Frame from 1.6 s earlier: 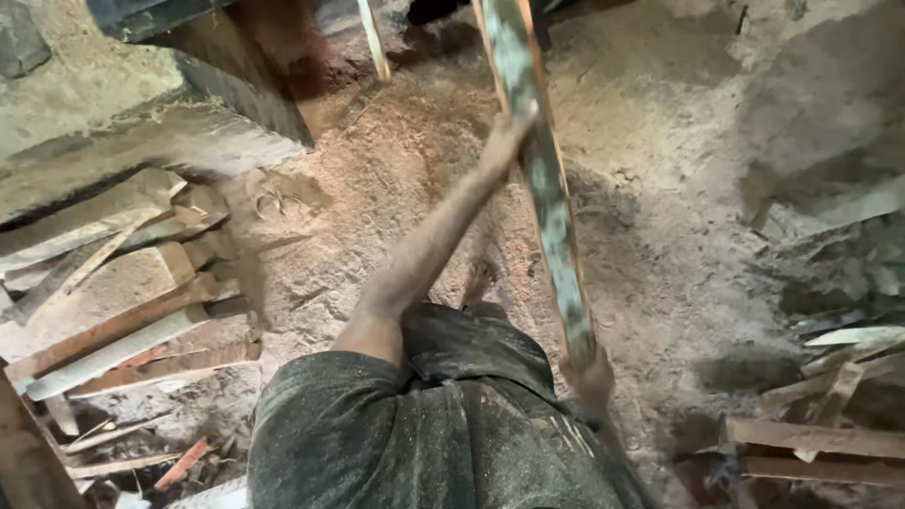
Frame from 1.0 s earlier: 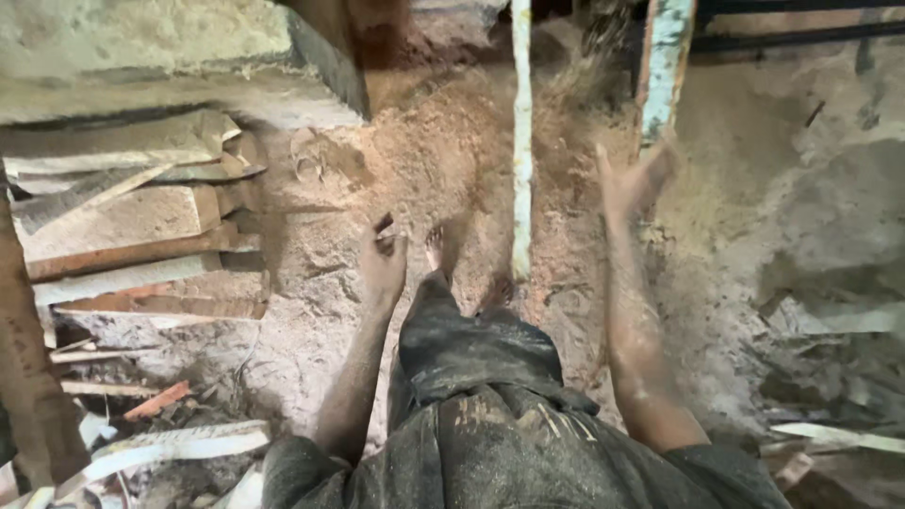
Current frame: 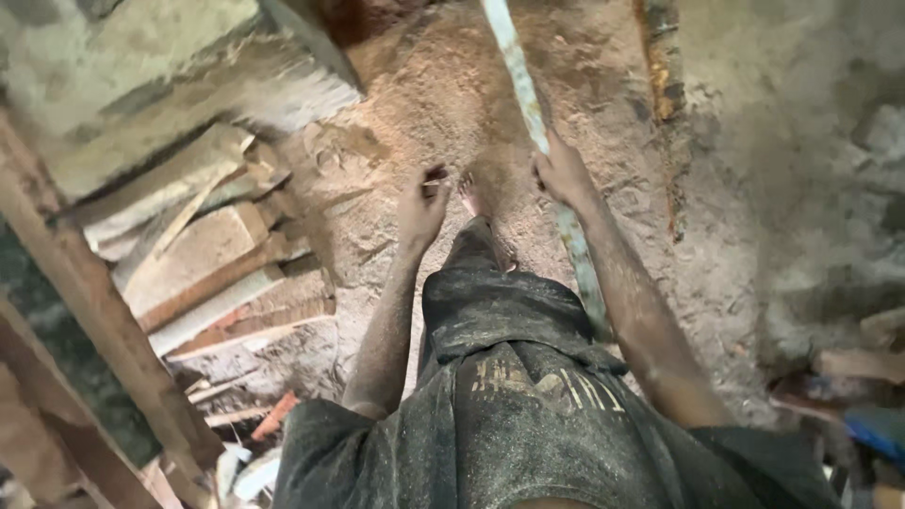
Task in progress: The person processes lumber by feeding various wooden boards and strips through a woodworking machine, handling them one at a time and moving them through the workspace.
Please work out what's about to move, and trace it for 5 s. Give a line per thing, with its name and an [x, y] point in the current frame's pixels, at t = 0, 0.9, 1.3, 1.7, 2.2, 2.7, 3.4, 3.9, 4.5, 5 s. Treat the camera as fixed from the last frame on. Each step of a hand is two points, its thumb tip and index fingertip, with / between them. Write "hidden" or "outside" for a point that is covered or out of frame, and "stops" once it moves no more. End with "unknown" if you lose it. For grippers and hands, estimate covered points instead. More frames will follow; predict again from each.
long narrow strip with pale bark edge: [544, 148] [583, 222] [635, 101] outside outside outside outside outside stops
left hand: [443, 182]/[436, 163] [570, 138]/[552, 117] [637, 55]/[609, 18] outside outside outside outside outside outside outside
right hand: [536, 153]/[538, 126] [620, 423]/[629, 403] [644, 324]/[674, 312] [664, 157]/[694, 141] [672, 84]/[677, 80] outside outside outside outside outside

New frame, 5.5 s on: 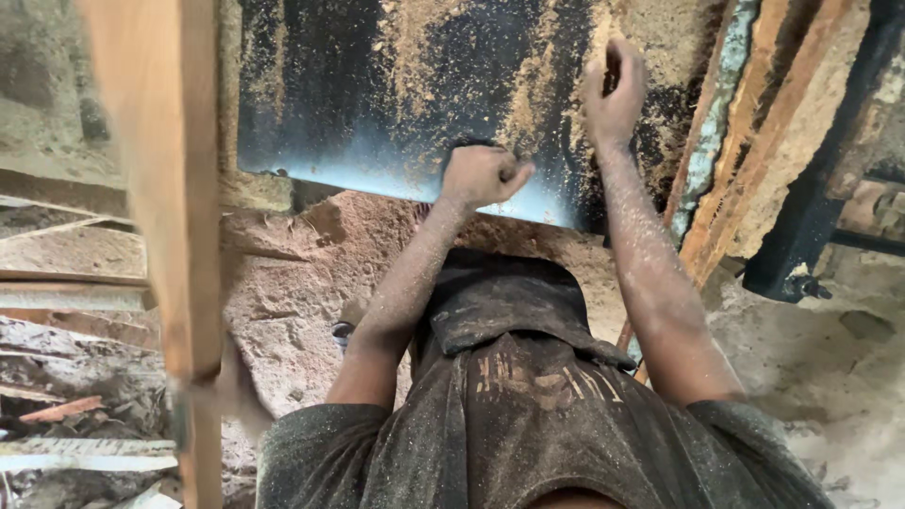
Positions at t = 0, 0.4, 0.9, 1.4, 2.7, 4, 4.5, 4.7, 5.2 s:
sawn board with bark edge: hidden hidden [572, 27] [555, 62] [533, 163] [486, 349] [472, 392] [467, 414] [450, 472]
left hand: [529, 164]/[503, 177] [531, 171]/[504, 179] [528, 169]/[497, 181] [586, 32]/outside [534, 203]/[498, 138] [502, 379]/[457, 321] [484, 433]/[443, 379] [481, 442]/[439, 388] [465, 489]/[426, 439]
right hand: [594, 61]/[618, 39] outside [575, 8]/[590, 3] [533, 130]/[541, 66] [493, 255]/[521, 216] [456, 406]/[488, 364] [443, 438]/[479, 398] [439, 464]/[471, 425] outside/[445, 486]

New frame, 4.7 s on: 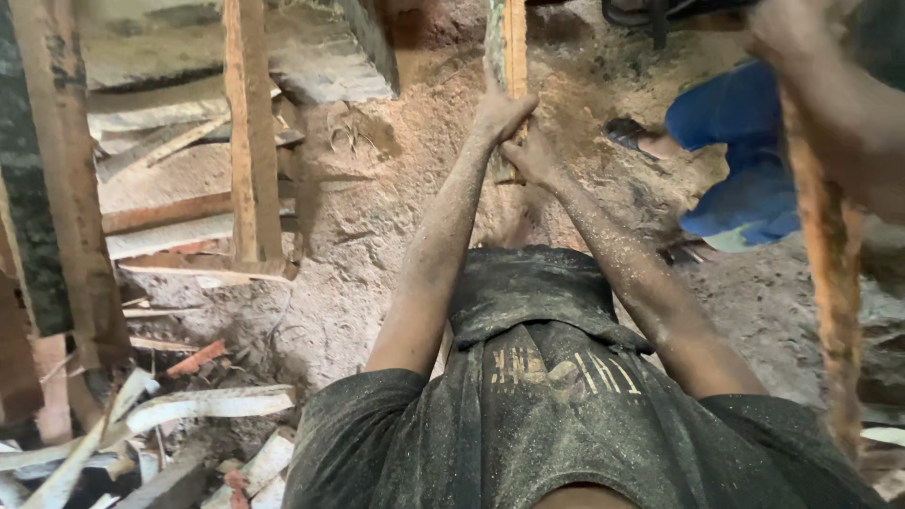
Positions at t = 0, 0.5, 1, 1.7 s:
sawn board with bark edge: [506, 64] [504, 129] [513, 193] [512, 294]
left hand: [533, 100]/[473, 58] [531, 162]/[474, 117] [538, 226]/[479, 179] [535, 331]/[482, 284]
right hand: [494, 141]/[520, 101] [496, 206]/[510, 174] [498, 278]/[519, 239] [502, 375]/[518, 336]

